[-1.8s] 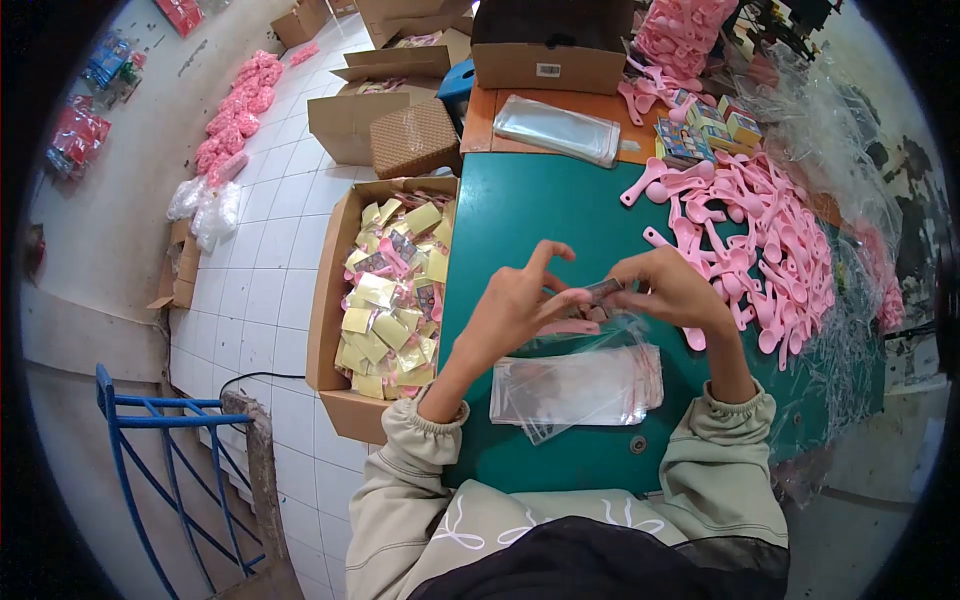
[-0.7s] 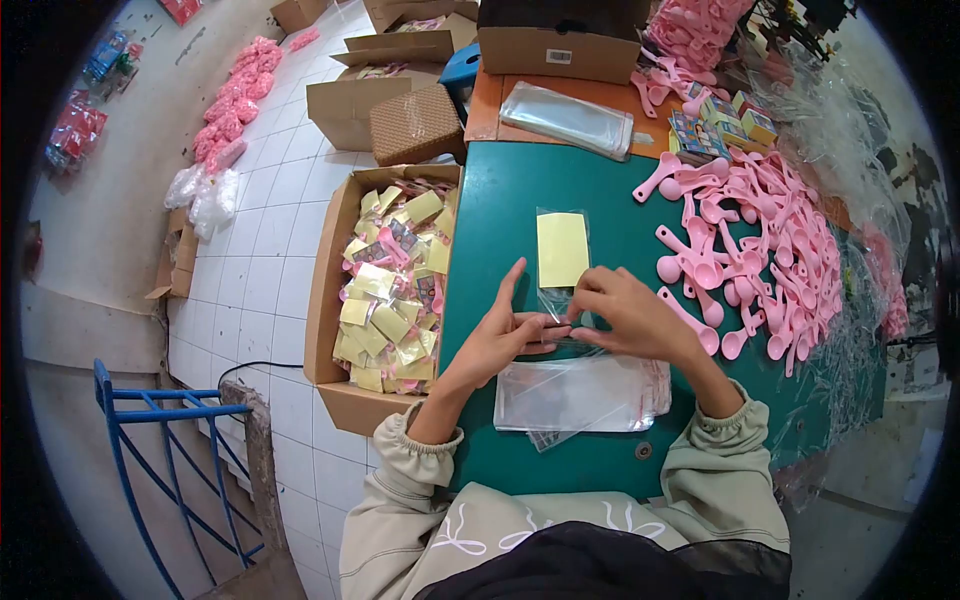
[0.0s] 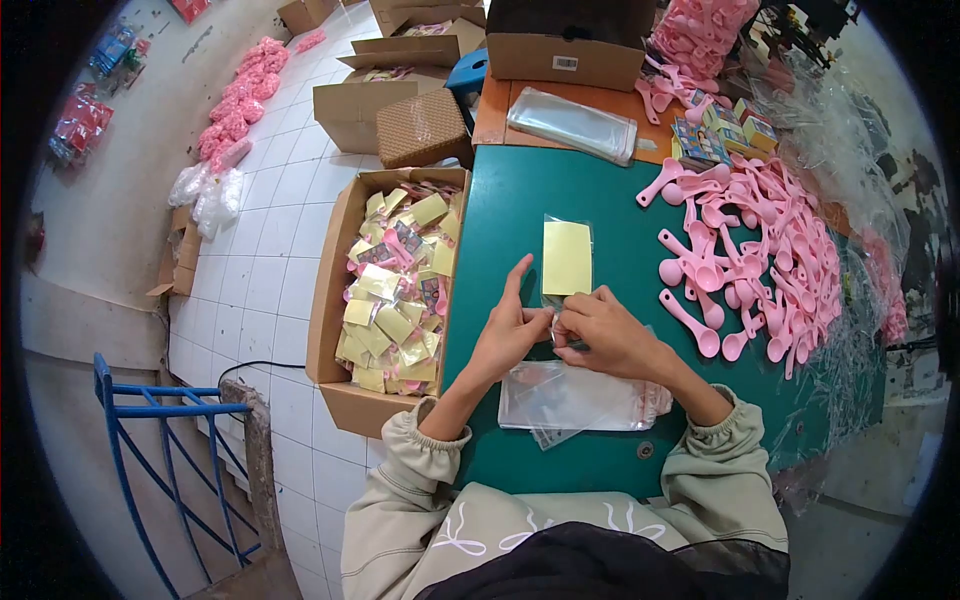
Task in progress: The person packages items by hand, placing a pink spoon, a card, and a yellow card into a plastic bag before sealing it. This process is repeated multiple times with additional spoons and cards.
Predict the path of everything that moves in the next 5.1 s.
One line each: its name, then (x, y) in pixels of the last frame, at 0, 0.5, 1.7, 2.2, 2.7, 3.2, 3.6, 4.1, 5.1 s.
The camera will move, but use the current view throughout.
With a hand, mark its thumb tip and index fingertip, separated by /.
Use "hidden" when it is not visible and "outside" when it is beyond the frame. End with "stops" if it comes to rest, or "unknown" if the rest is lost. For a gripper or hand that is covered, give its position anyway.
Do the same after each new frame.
clear plastic bag: hidden hidden hidden hidden hidden (602, 378) (611, 361) (597, 312) (601, 285)
pink plastic spoon: (682, 252) (682, 252) (682, 252) (682, 252) (682, 252) (671, 253) (677, 290) (659, 265) (589, 315)
left hand: (547, 312)/(526, 261) (547, 315)/(529, 261) (550, 312)/(554, 297) (555, 300)/(542, 291) (535, 300)/(527, 260) (575, 328)/(555, 308) (609, 347)/(603, 332) (590, 304)/(582, 288) (585, 278)/(608, 283)
right hand: (562, 353)/(567, 343) (590, 359)/(593, 346) (596, 309)/(599, 295) (598, 281)/(604, 279) (616, 269)/(611, 251) (671, 248)/(669, 234) (697, 261)/(703, 245) (700, 234)/(704, 224) (712, 121)/(724, 134)

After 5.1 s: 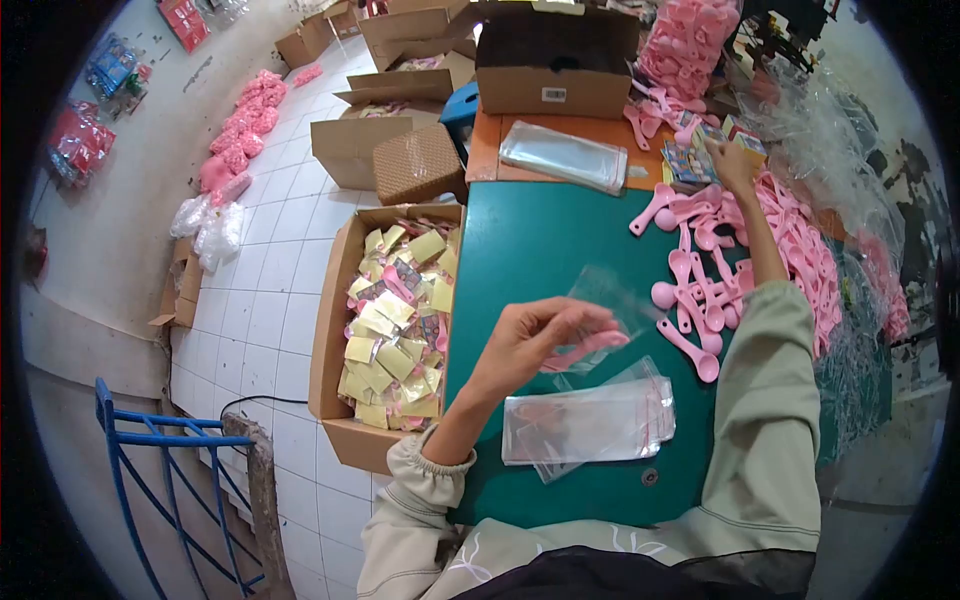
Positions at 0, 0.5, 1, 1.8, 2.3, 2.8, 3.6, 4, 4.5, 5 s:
clear plastic bag: (594, 319) (586, 318) (569, 342) (598, 320) (589, 296) (558, 285) (559, 294) stops
pink plastic spoon: (583, 349) (570, 352) (560, 360) (578, 332) (582, 305) (579, 305) (579, 319) stops
picture card with yellow back: hidden (704, 146) (640, 305) (584, 312) (586, 287) (556, 266) (559, 279) stops
left hand: (578, 313)/(602, 316) (570, 307)/(594, 311) (571, 320)/(586, 318) (553, 340)/(538, 272) (540, 311)/(512, 262) (549, 337)/(536, 293) (553, 337)/(536, 289) (554, 342)/(542, 297) (548, 346)/(538, 293) (554, 346)/(537, 290)
right hand: (701, 142)/(713, 154) (717, 144)/(721, 145) (673, 298)/(672, 277) (626, 319)/(641, 312) (618, 289)/(622, 283) (586, 361)/(582, 343) (569, 392)/(572, 379) (585, 369)/(581, 354) (566, 377)/(563, 365) (589, 375)/(589, 360)

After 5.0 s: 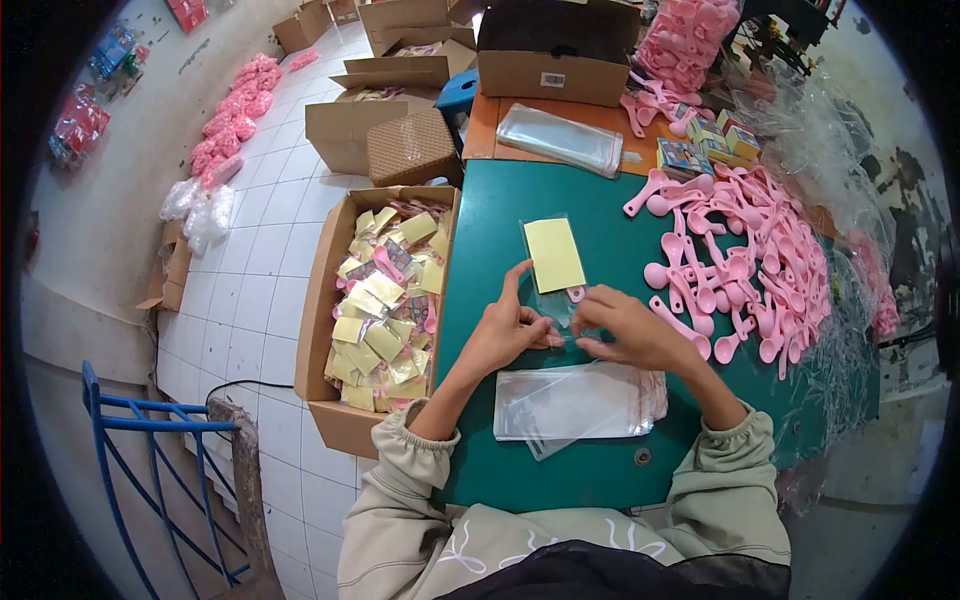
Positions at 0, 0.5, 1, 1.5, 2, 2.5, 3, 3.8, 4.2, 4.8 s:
clear plastic bag: (555, 268) (554, 267) (556, 275) (560, 274) (562, 265) (556, 267) (554, 268) (404, 268) hidden hidden
picture card with yellow back: (554, 255) (552, 255) (553, 255) (555, 253) (559, 251) (554, 261) (554, 261) (403, 261) hidden hidden
clear plastic bag: hidden hidden hidden hidden hidden hidden hidden (591, 383) (599, 384) (598, 327)
pink plastic spoon: hidden hidden hidden hidden hidden hidden hidden hidden (698, 281) (652, 347)
left hand: (548, 320)/(532, 264) (542, 321)/(528, 266) (546, 320)/(528, 268) (547, 316)/(549, 297) (539, 309)/(541, 301) (552, 319)/(541, 309) (544, 303)/(529, 296) (397, 309)/(379, 279) (613, 360)/(601, 337) (578, 313)/(567, 311)
right hand: (584, 348)/(584, 332) (554, 347)/(555, 336) (624, 335)/(623, 327) (822, 227)/(831, 218) (591, 305)/(594, 290) (587, 298)/(589, 301) (587, 292)/(590, 293) (674, 276)/(683, 256) (704, 250)/(703, 239) (671, 308)/(669, 298)

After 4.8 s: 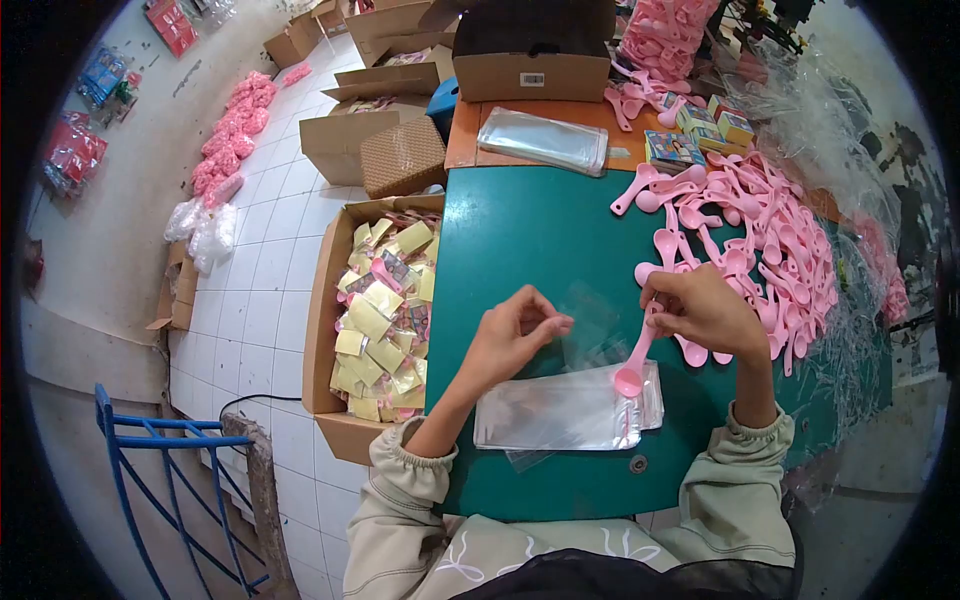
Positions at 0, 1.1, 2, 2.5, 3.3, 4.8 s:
clear plastic bag: (586, 333) (587, 328) (534, 327) (546, 332) (586, 346) (544, 285)
pink plastic spoon: (639, 354) (595, 298) (514, 349) (515, 369) (558, 366) hidden
picture card with yellow back: hidden hidden hidden (620, 223) (595, 341) (542, 273)
left hand: (561, 321)/(550, 320) (563, 309)/(569, 294) (503, 292)/(537, 294) (525, 310)/(553, 311) (581, 330)/(600, 299) (529, 339)/(512, 288)
right hand: (657, 312)/(656, 302) (627, 265)/(637, 245) (702, 148)/(709, 154) (674, 213)/(674, 200) (632, 344)/(626, 324) (556, 360)/(556, 346)

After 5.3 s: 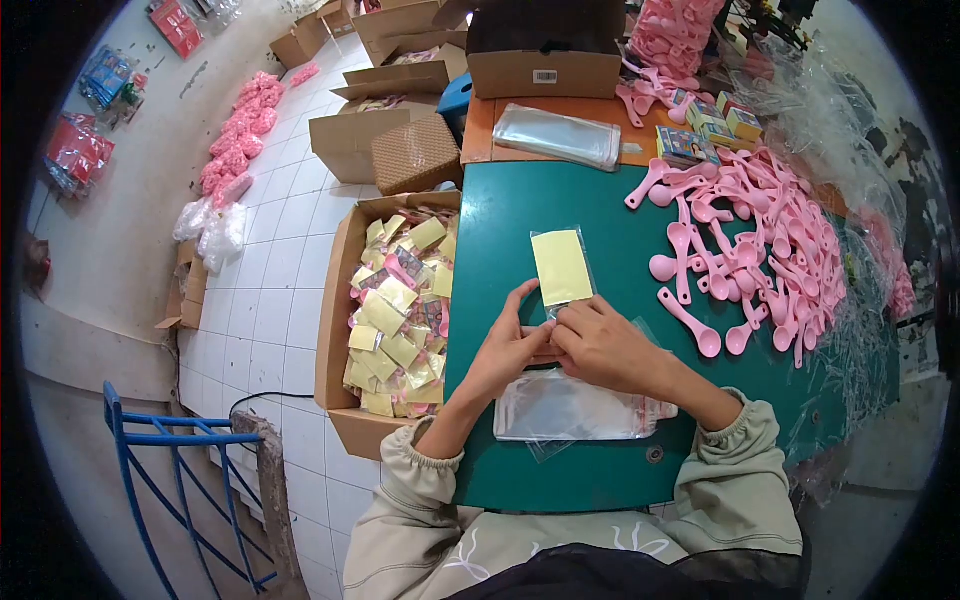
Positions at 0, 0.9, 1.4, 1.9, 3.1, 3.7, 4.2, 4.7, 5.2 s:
clear plastic bag: hidden hidden hidden hidden (597, 366) (608, 344) (592, 308) (594, 309) (597, 281)
pink plastic spoon: (681, 256) (681, 256) (681, 256) (681, 256) (681, 243) (672, 239) (661, 301) (640, 278) (597, 295)
left hand: (552, 325)/(535, 286) (557, 323)/(569, 307) (560, 328)/(558, 299) (557, 321)/(547, 314) (487, 279)/(469, 256) (602, 328)/(600, 322) (588, 292)/(574, 274) (598, 294)/(591, 266) (584, 266)/(605, 271)
right hand: (566, 351)/(562, 342) (734, 251)/(733, 221) (608, 317)/(607, 303) (595, 298)/(600, 298) (686, 260)/(693, 246) (689, 258)/(674, 246) (679, 292)/(667, 270) (671, 263)/(661, 241) (632, 286)/(636, 252)

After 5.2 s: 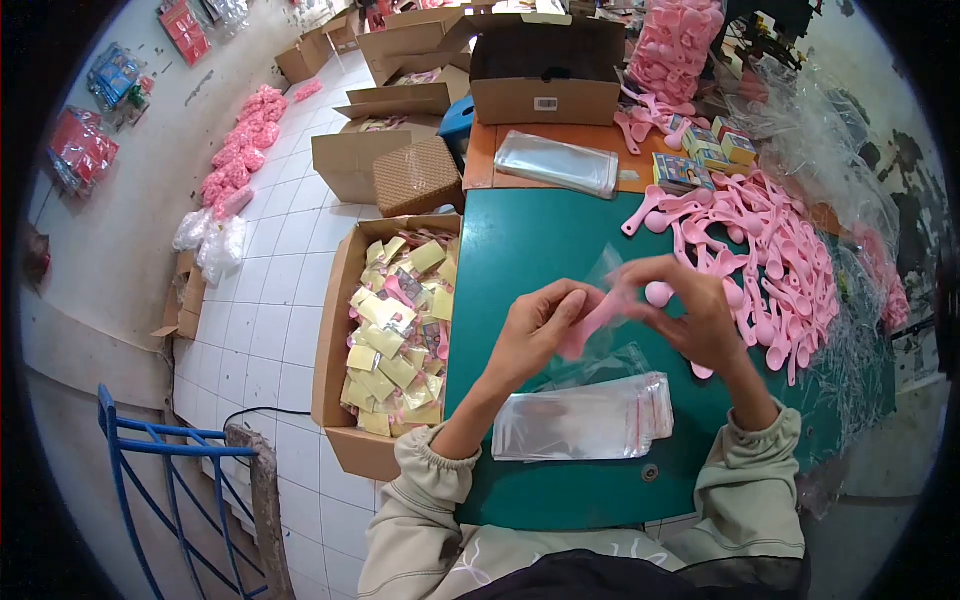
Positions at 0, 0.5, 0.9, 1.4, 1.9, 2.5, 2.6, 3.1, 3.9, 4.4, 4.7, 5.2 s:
clear plastic bag: (594, 307) (576, 295) (562, 308) (546, 302) (551, 294) (557, 299) (573, 302) (588, 323) (617, 276) (570, 310) (571, 305) (570, 302)
pink plastic spoon: (594, 321) (557, 324) (548, 345) (529, 323) (535, 322) (540, 325) (545, 328) (558, 345) (595, 289) hidden hidden hidden
picture card with yellow back: hidden (688, 171) (657, 271) (659, 250) (648, 272) (638, 276) (625, 288) (597, 316) (597, 263) (570, 290) stops
blue picture card: hidden hidden (629, 305) (663, 319) stops
left hand: (582, 293)/(602, 298) (547, 282)/(572, 284) (554, 280)/(574, 286) (564, 245)/(576, 263) (573, 244)/(583, 264) (584, 260)/(586, 268) (587, 271)/(590, 270) (615, 295)/(606, 265) (543, 270)/(528, 239) (548, 328)/(532, 298) (548, 337)/(549, 316) (550, 328)/(539, 302)
right hand: (628, 313)/(632, 280) (705, 152)/(716, 159) (682, 261)/(680, 249) (704, 249)/(699, 240) (691, 261)/(683, 243) (678, 267)/(676, 254) (660, 281)/(668, 272) (630, 322)/(620, 295) (633, 269)/(647, 266) (590, 358)/(582, 335) (565, 377)/(569, 359) (567, 368)/(569, 355)

